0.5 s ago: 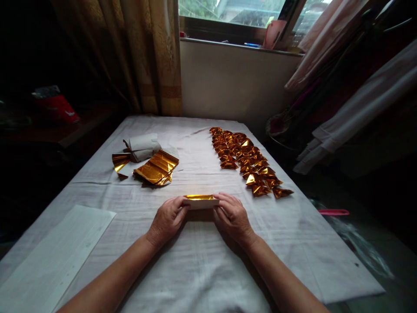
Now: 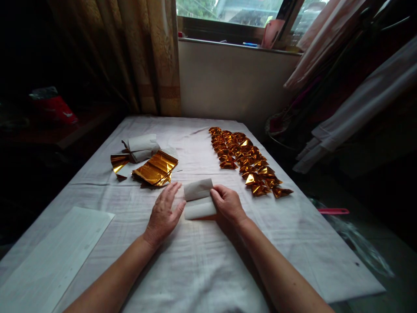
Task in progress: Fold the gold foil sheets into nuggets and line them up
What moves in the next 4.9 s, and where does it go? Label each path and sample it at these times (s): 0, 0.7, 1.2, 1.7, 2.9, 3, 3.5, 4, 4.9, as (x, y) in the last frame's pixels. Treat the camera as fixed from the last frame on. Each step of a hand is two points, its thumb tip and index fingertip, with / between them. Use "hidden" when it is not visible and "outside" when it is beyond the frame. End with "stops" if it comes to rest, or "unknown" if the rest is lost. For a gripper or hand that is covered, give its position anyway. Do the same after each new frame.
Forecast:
left hand: (184, 201)/(183, 185) (197, 219)/(198, 205) (192, 213)/(195, 203) (187, 209)/(196, 202) (186, 224)/(191, 211) (182, 227)/(188, 211) (187, 211)/(192, 205) (196, 206)/(194, 206) (195, 202)/(191, 206)
right hand: (212, 190)/(208, 193) (213, 212)/(208, 206) (208, 203)/(206, 203) (208, 202)/(206, 192) (206, 223)/(201, 203) (206, 223)/(201, 203) (211, 209)/(207, 197) (205, 206)/(201, 199) (202, 201)/(203, 204)

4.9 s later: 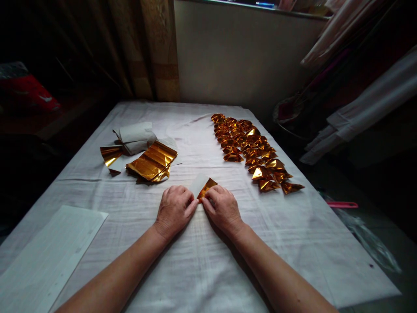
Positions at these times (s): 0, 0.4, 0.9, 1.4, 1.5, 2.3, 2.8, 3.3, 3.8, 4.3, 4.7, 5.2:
gold foil sheet with white backing: (203, 190) (202, 189) (203, 190) (206, 189) (207, 189) (206, 193) (196, 198) (196, 197) (195, 196) (195, 196) (195, 199) (197, 204)
left hand: (196, 200)/(191, 204) (195, 200)/(192, 202) (194, 201)/(197, 199) (203, 198)/(198, 200) (203, 197)/(199, 200) (199, 198)/(197, 202) (189, 212)/(197, 205) (190, 217)/(199, 205) (190, 219)/(200, 208) (192, 217)/(200, 208) (187, 208)/(191, 201) (191, 213)/(192, 205)
right hand: (203, 198)/(205, 201) (201, 199)/(205, 200) (207, 198)/(206, 201) (219, 195)/(210, 190) (219, 197)/(210, 188) (214, 196)/(207, 191) (204, 207)/(200, 207) (204, 199)/(204, 202) (203, 201)/(205, 200) (207, 201)/(202, 201) (201, 210)/(201, 203) (202, 208)/(202, 204)

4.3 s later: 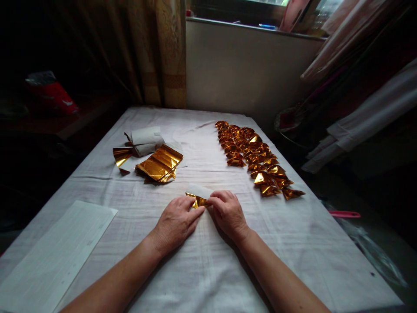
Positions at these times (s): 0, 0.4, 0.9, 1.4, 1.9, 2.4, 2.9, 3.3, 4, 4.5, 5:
gold foil sheet with white backing: (199, 197) (200, 200) (201, 205) (202, 206) (202, 202) (201, 200) (197, 201) (203, 199) (201, 200) (204, 199) (206, 200)
left hand: (197, 217)/(204, 209) (191, 208)/(196, 201) (195, 213)/(196, 205) (196, 209)/(195, 209) (196, 204)/(193, 205) (194, 203)/(193, 197) (194, 204)/(194, 203) (195, 203)/(197, 200) (193, 217)/(195, 206) (200, 204)/(196, 200) (206, 204)/(207, 196)
right hand: (211, 202)/(206, 202) (205, 210)/(205, 205) (206, 209)/(206, 205) (211, 205)/(209, 205) (211, 199)/(213, 202) (212, 197)/(214, 200) (201, 212)/(197, 195) (212, 213)/(210, 195) stops

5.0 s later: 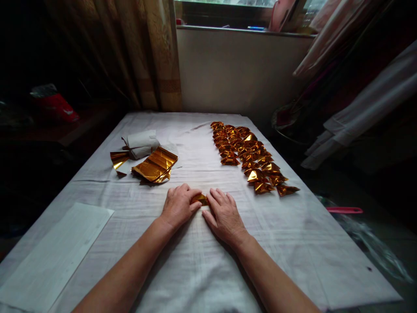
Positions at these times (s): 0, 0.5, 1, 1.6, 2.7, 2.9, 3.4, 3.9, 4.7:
gold foil sheet with white backing: (200, 199) (203, 200) (200, 198) (194, 200) (194, 204) (194, 203) (197, 199) (196, 192) (193, 190)
left hand: (199, 203)/(201, 195) (199, 199)/(205, 197) (193, 204)/(198, 205) (190, 212)/(194, 212) (193, 217)/(191, 215) (193, 216)/(191, 215) (186, 209)/(190, 208) (185, 194)/(195, 195) (194, 202)/(189, 199)
right hand: (204, 210)/(204, 194) (207, 210)/(205, 195) (207, 207)/(202, 205) (195, 217)/(190, 217) (201, 207)/(199, 208) (203, 205)/(200, 207) (206, 192)/(203, 185) (209, 195)/(200, 182) (200, 204)/(196, 192)

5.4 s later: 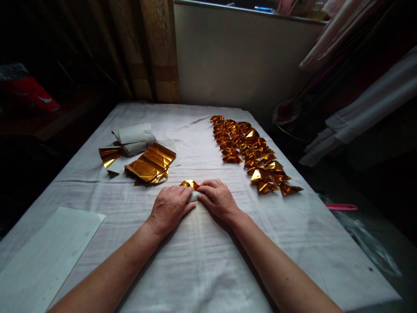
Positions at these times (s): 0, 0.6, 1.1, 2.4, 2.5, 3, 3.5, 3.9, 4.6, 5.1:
gold foil sheet with white backing: (192, 190) (193, 191) (188, 193) (184, 194) (184, 194) (186, 194) (186, 195) (186, 194) stops
left hand: (194, 202)/(191, 194) (193, 199)/(189, 197) (188, 210)/(191, 206) (164, 200)/(164, 200) (168, 201)/(170, 200) (177, 203)/(179, 199) (181, 202)/(181, 200) (178, 198)/(180, 198) (176, 195)/(178, 191) (178, 197)/(185, 191)
right hand: (198, 195)/(195, 191) (205, 196)/(197, 191) (198, 199)/(195, 198) (198, 193)/(196, 195) (197, 194)/(196, 195) (197, 196)/(195, 197) (193, 207)/(194, 200) (194, 201)/(192, 200) (194, 188)/(196, 191) (193, 191)/(190, 187)

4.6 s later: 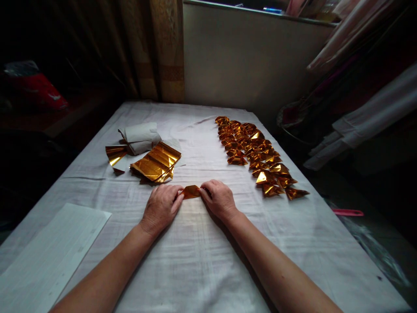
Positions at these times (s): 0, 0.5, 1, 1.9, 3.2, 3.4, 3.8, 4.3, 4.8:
gold foil sheet with white backing: (191, 192) (191, 192) (190, 192) (190, 192) (192, 191) (192, 189) (193, 184) (201, 176) (202, 179)
left hand: (181, 195)/(183, 191) (182, 197)/(189, 192) (179, 198)/(186, 192) (183, 201)/(186, 194) (185, 193)/(184, 194) (184, 191)/(184, 193) (183, 183)/(181, 188) (190, 174)/(188, 181) (191, 176)/(190, 184)
right hand: (199, 189)/(201, 192) (198, 192)/(195, 188) (196, 207)/(195, 187) (195, 200)/(194, 188) (200, 196)/(198, 189) (201, 192)/(199, 192) (203, 180)/(200, 187) (212, 175)/(208, 179) (213, 176)/(208, 183)

